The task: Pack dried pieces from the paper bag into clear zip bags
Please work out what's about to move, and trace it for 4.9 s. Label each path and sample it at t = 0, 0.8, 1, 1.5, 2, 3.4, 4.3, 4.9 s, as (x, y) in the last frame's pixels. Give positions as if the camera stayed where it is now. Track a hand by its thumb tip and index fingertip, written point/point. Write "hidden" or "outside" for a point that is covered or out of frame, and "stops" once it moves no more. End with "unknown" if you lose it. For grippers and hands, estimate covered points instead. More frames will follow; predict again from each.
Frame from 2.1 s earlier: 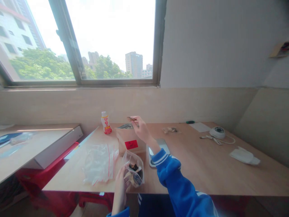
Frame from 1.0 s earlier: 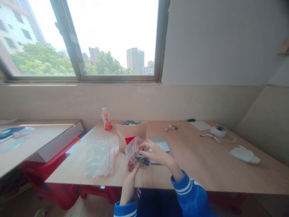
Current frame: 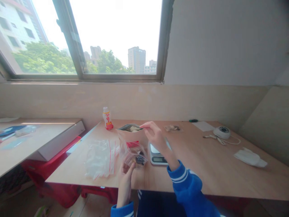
small bunch of dark dried pieces: (140, 159) (143, 158) (142, 158) (143, 157) (142, 156) (150, 145) (142, 117) hidden
left hand: (135, 161)/(131, 153) (135, 161)/(134, 155) (134, 160)/(133, 154) (137, 163)/(130, 150) (139, 162)/(135, 152) (135, 162)/(134, 158) (131, 163)/(132, 159) (132, 162)/(132, 159)
right hand: (145, 129)/(141, 129) (144, 161)/(136, 160) (143, 159)/(138, 158) (145, 153)/(139, 156) (143, 152)/(140, 153) (143, 146)/(142, 148) (137, 114)/(134, 115) (145, 123)/(141, 125)

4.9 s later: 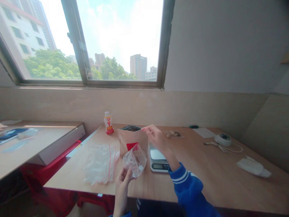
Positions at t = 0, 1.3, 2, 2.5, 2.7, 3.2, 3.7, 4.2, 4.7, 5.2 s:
clear zip bag with red stripe: (135, 160) (141, 182) (128, 176) (100, 161) (107, 157) (107, 157) (107, 157) (107, 157) hidden hidden
clear zip bag with red stripe: (174, 134) (174, 134) (174, 134) (174, 134) (174, 134) (174, 134) (174, 138) (195, 168) (172, 182) (152, 163)
left hand: (131, 169)/(131, 165) (135, 168)/(131, 162) (126, 170)/(125, 168) (95, 152)/(78, 150) (96, 164)/(90, 154) (111, 171)/(117, 167) (115, 167)/(114, 164) (122, 159)/(123, 157) (164, 173)/(163, 175) (158, 168)/(155, 173)
right hand: (145, 128)/(141, 131) (147, 186)/(143, 175) (154, 174)/(149, 175) (169, 171)/(163, 171) (174, 169)/(169, 168) (168, 140)/(166, 134) (179, 141)/(177, 142) (206, 157)/(205, 155) (181, 160)/(180, 157) (158, 173)/(158, 170)

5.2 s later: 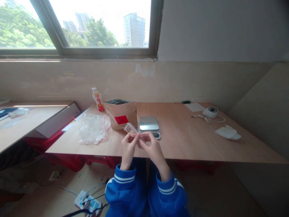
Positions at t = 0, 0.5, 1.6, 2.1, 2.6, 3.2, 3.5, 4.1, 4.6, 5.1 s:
clear zip bag with red stripe: (133, 131) (133, 132) (147, 135) (135, 133) (134, 133) (131, 132) stops
brown dried piece: hidden hidden hidden hidden (137, 129) (118, 100) hidden hidden hidden hidden
dark dried slice: hidden hidden hidden hidden hidden hidden hidden hidden (134, 137) (132, 117)
left hand: (140, 135)/(138, 139) (141, 136)/(137, 141) (139, 138)/(144, 133) (128, 133)/(136, 129) (127, 133)/(132, 129) (125, 133)/(130, 131) (126, 133)/(130, 130) (127, 134)/(129, 129) stops
right hand: (139, 138)/(140, 136) (141, 139)/(142, 141) (157, 131)/(157, 130) (135, 135)/(131, 128) (136, 131)/(136, 128) (117, 100)/(115, 101) (121, 102)/(123, 107) (135, 106)/(128, 109) (130, 134)/(128, 134) (133, 117)/(132, 115)

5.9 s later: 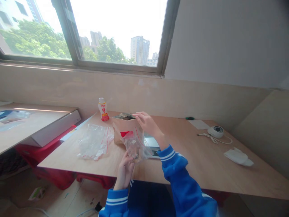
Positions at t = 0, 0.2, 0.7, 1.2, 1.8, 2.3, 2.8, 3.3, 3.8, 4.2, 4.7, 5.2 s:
clear zip bag with red stripe: (136, 146) (134, 144) (135, 145) (135, 145) (127, 146) (128, 143) (137, 145) (130, 157) (95, 137) (95, 140) stops
bunch of tan dried slices: hidden hidden (143, 150) (140, 155) (137, 111) (129, 117) hidden hidden hidden hidden hidden hidden
left hand: (133, 157)/(133, 145) (135, 155)/(134, 146) (137, 154)/(136, 148) (135, 153)/(134, 148) (132, 154)/(130, 150) (126, 152)/(128, 148) (132, 156)/(134, 151) (120, 148)/(122, 153) (85, 125)/(82, 126) (107, 134)/(102, 126) (127, 139)/(118, 134) (127, 137)/(118, 133)
right hand: (137, 117)/(132, 116) (144, 120)/(139, 119) (143, 139)/(142, 139) (138, 151)/(139, 149) (141, 109)/(143, 108) (141, 117)/(138, 117) (138, 133)/(139, 137) (132, 147)/(132, 151) (169, 154)/(165, 153) (175, 155)/(171, 154) (177, 157)/(173, 156) (175, 157)/(171, 158)

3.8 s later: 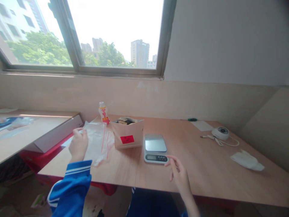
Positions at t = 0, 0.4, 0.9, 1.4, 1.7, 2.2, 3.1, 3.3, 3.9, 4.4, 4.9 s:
brown paper bag with red label: (128, 134) (128, 134) (129, 133) (130, 130) (129, 129) (130, 130) (125, 137) (125, 137) (125, 139) (129, 137) (129, 137)
tan dried slices: hidden hidden hidden hidden hidden hidden hidden hidden (126, 136) (156, 135) (153, 144)
left hand: (85, 130)/(82, 131) (107, 139)/(102, 130) (127, 143)/(119, 138) (127, 141)/(119, 137) (127, 142)/(117, 135) (126, 142)/(117, 134) (126, 143)/(118, 138) stops
right hand: (171, 160)/(167, 158) (178, 160)/(174, 159) (180, 162)/(176, 161) (178, 162)/(174, 163) (179, 164)/(174, 164) (183, 157)/(178, 156) (129, 137)/(129, 132) (126, 136)/(128, 132) (126, 138)/(124, 134) (160, 133)/(160, 132) (157, 130)/(155, 129)

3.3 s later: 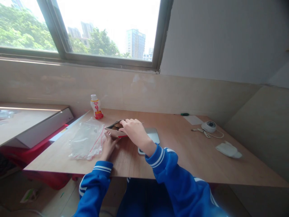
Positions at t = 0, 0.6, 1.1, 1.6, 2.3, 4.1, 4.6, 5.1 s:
tan dried slices: hidden (120, 129) (150, 129) (146, 137) stops
right hand: (120, 130)/(122, 126) (120, 131)/(117, 127) (154, 126)/(154, 126) (151, 124)/(149, 123) (131, 126)/(130, 129) (156, 134)/(158, 136) (138, 117)/(130, 118) (129, 129)/(126, 129)

